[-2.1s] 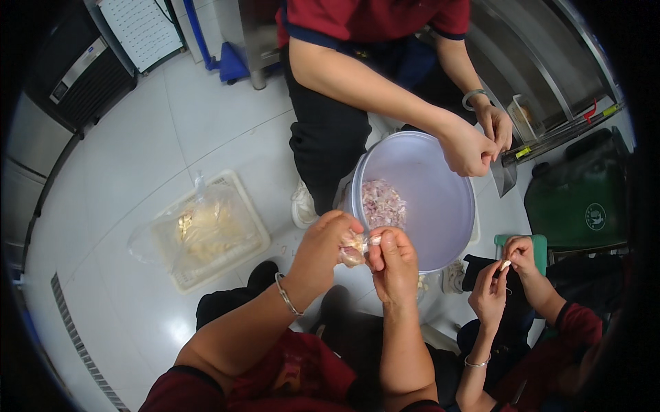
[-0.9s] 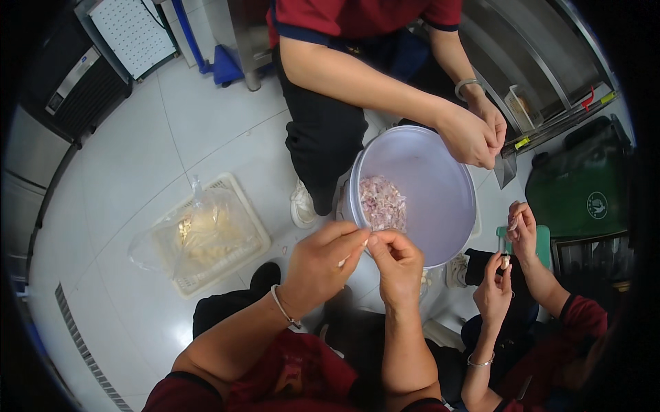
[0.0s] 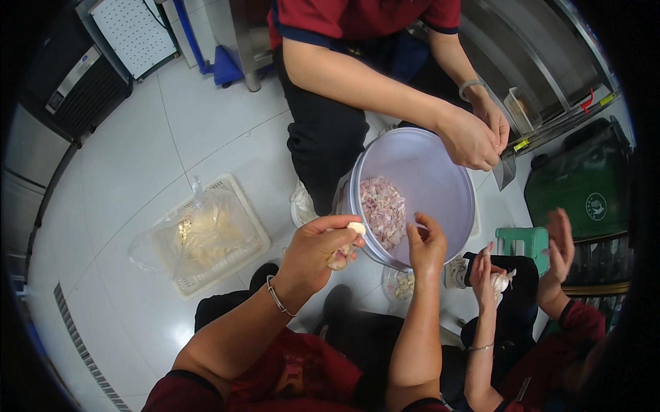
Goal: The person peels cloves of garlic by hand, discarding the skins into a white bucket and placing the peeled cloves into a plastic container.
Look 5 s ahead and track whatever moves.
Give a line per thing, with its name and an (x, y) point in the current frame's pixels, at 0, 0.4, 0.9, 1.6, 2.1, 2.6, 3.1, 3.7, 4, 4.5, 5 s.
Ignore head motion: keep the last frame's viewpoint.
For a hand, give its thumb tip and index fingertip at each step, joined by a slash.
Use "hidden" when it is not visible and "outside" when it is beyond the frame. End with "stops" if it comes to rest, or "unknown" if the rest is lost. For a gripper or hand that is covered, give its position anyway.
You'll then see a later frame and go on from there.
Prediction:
partial garlic bulb: (339, 257) (339, 259) (346, 268) (338, 271) (341, 269) (343, 269) (345, 271) (341, 273) stops
small garlic clove: (356, 228) (356, 230) (369, 237) (364, 242) (364, 236) (367, 241) (367, 245) stops
left hand: (355, 232)/(359, 220) (355, 237)/(355, 226) (364, 241)/(365, 235) (356, 238)/(366, 241) (359, 236)/(364, 235) (362, 240)/(366, 236) (362, 244)/(364, 239) (364, 248)/(368, 242) (365, 249)/(361, 241) (367, 252)/(365, 237) (365, 247)/(370, 239)
right hand: (413, 221)/(415, 220) (366, 233)/(366, 231) (372, 239)/(375, 240) (371, 242)/(373, 243) (370, 238)/(372, 234) (383, 233)/(377, 237) (375, 248)/(380, 249) (379, 242)/(376, 236) (379, 243)/(376, 244) (385, 234)/(380, 236) (417, 221)/(424, 210)

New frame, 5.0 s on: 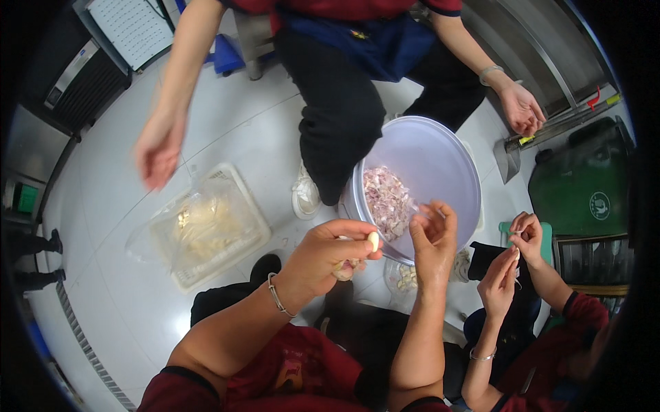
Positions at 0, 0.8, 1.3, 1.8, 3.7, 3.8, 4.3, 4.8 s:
partial garlic bulb: (344, 270) hidden hidden hidden (342, 229) (342, 230) (337, 230) (352, 224)
small garlic clove: (373, 241) (391, 224) (170, 215) hidden hidden hidden hidden hidden
left hand: (371, 242)/(376, 233) (372, 236)/(370, 233) (395, 244)/(396, 244) (371, 219)/(374, 236) (327, 197)/(341, 218) (326, 197)/(340, 218) (327, 197)/(348, 224) (336, 195)/(350, 209)
right hand: (425, 214)/(432, 204) (397, 215)/(391, 213) (165, 206)/(169, 206) (231, 187)/(223, 182) (334, 231)/(342, 211) (335, 230)/(342, 212) (379, 213)/(377, 210) (454, 201)/(451, 199)

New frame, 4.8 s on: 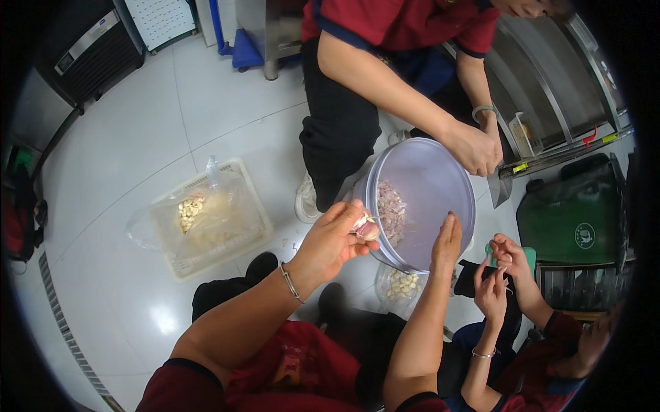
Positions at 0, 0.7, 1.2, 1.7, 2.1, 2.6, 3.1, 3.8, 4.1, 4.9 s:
partial garlic bulb: (364, 228) (355, 227) (353, 228) (350, 227) (347, 226) (346, 228) (347, 234) (349, 243) (345, 228) (350, 235)
plump garlic clove: hidden hidden hidden (372, 228) (373, 230) (374, 233) (379, 232) (390, 220) (374, 219) (380, 228)
left hand: (353, 200)/(363, 214) (369, 222)/(362, 224) (365, 218)/(361, 225) (375, 224)/(371, 229) (372, 223)/(370, 230) (369, 227)/(367, 229) (359, 217)/(362, 224) (362, 219)/(368, 218) (372, 227)/(376, 218) (375, 235)/(377, 221)
right hand: (448, 215)/(444, 213) (358, 245)/(365, 231) (368, 233)/(369, 227) (384, 216)/(376, 227) (383, 217)/(375, 229) (387, 219)/(374, 232) (391, 215)/(377, 221) (397, 218)/(395, 208) (380, 225)/(383, 213) (393, 224)/(392, 223)

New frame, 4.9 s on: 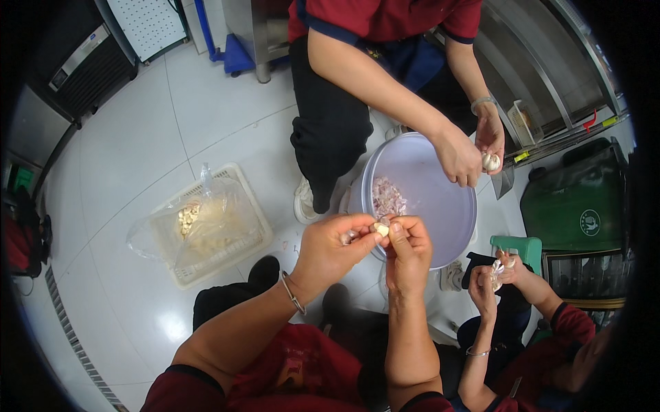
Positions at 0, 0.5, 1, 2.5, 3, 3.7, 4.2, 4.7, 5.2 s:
partial garlic bulb: (349, 237) (354, 241) (351, 239) (351, 256) (355, 253) (354, 257) (352, 255) (354, 259) (357, 268)
plump garlic clove: (381, 229) (384, 232) (388, 232) (374, 232) (378, 230) (376, 243) (375, 242) (377, 248) (382, 254)
left hand: (374, 236)/(377, 223) (377, 241)/(377, 228) (383, 243)/(384, 227) (365, 234)/(386, 224) (369, 229)/(382, 230) (373, 236)/(380, 242) (370, 235)/(376, 246) (370, 239)/(381, 248) (379, 249)/(387, 249)
right hand: (394, 224)/(392, 223) (398, 225)/(392, 223) (404, 224)/(404, 222) (433, 216)/(432, 210) (391, 239)/(393, 229) (388, 250)/(392, 246) (389, 250)/(389, 242) (390, 251)/(395, 250) (404, 237)/(402, 239)

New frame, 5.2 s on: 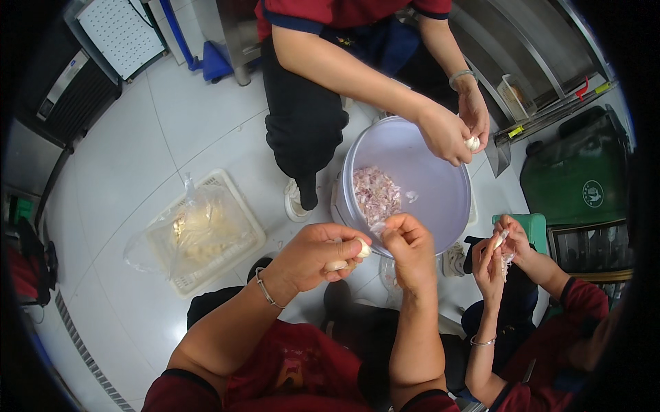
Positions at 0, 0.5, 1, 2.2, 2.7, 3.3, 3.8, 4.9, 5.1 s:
partial garlic bulb: (336, 265) (336, 259) (338, 261) (334, 259) (331, 256) (334, 259) (336, 258) (331, 254) (353, 259)
plump garlic clove: (362, 248) (360, 238) (360, 241) (357, 236) (355, 231) (359, 234) (360, 234) (350, 225) (367, 239)
left hand: (357, 243)/(368, 242) (356, 241)/(365, 230) (358, 244)/(361, 234) (348, 229)/(356, 238) (346, 228)/(358, 231) (350, 231)/(362, 234) (351, 231)/(361, 234) (345, 225)/(355, 226) (358, 233)/(363, 233)
right hand: (386, 228)/(384, 230) (407, 218)/(411, 210) (382, 231)/(385, 232) (369, 241)/(378, 240) (373, 237)/(378, 233) (369, 240)/(375, 238) (371, 240)/(376, 236) (416, 205)/(421, 197) (384, 214)/(367, 210)

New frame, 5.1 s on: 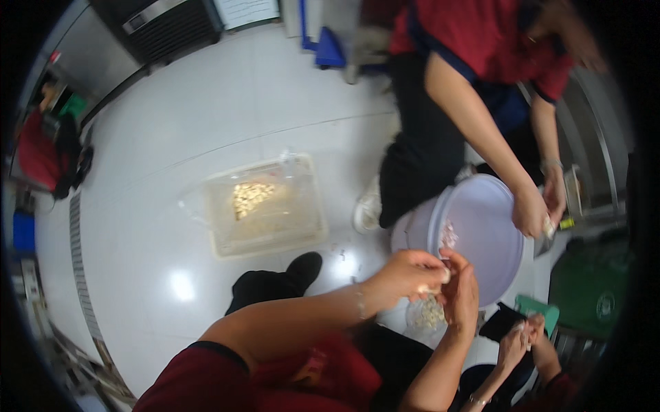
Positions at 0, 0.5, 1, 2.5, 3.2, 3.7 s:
partial garlic bulb: (428, 289) hidden hidden (429, 266) (422, 255) (423, 262)
left hand: (444, 269)/(442, 270) (423, 232)/(424, 237) (436, 265)/(438, 259) (435, 249)/(433, 258) (424, 236)/(433, 230) (430, 249)/(433, 247)
right hand: (467, 260)/(450, 251) (440, 188)/(435, 184) (275, 202)/(267, 185) (439, 265)/(440, 264) (438, 261)/(443, 260) (439, 259)/(438, 258)

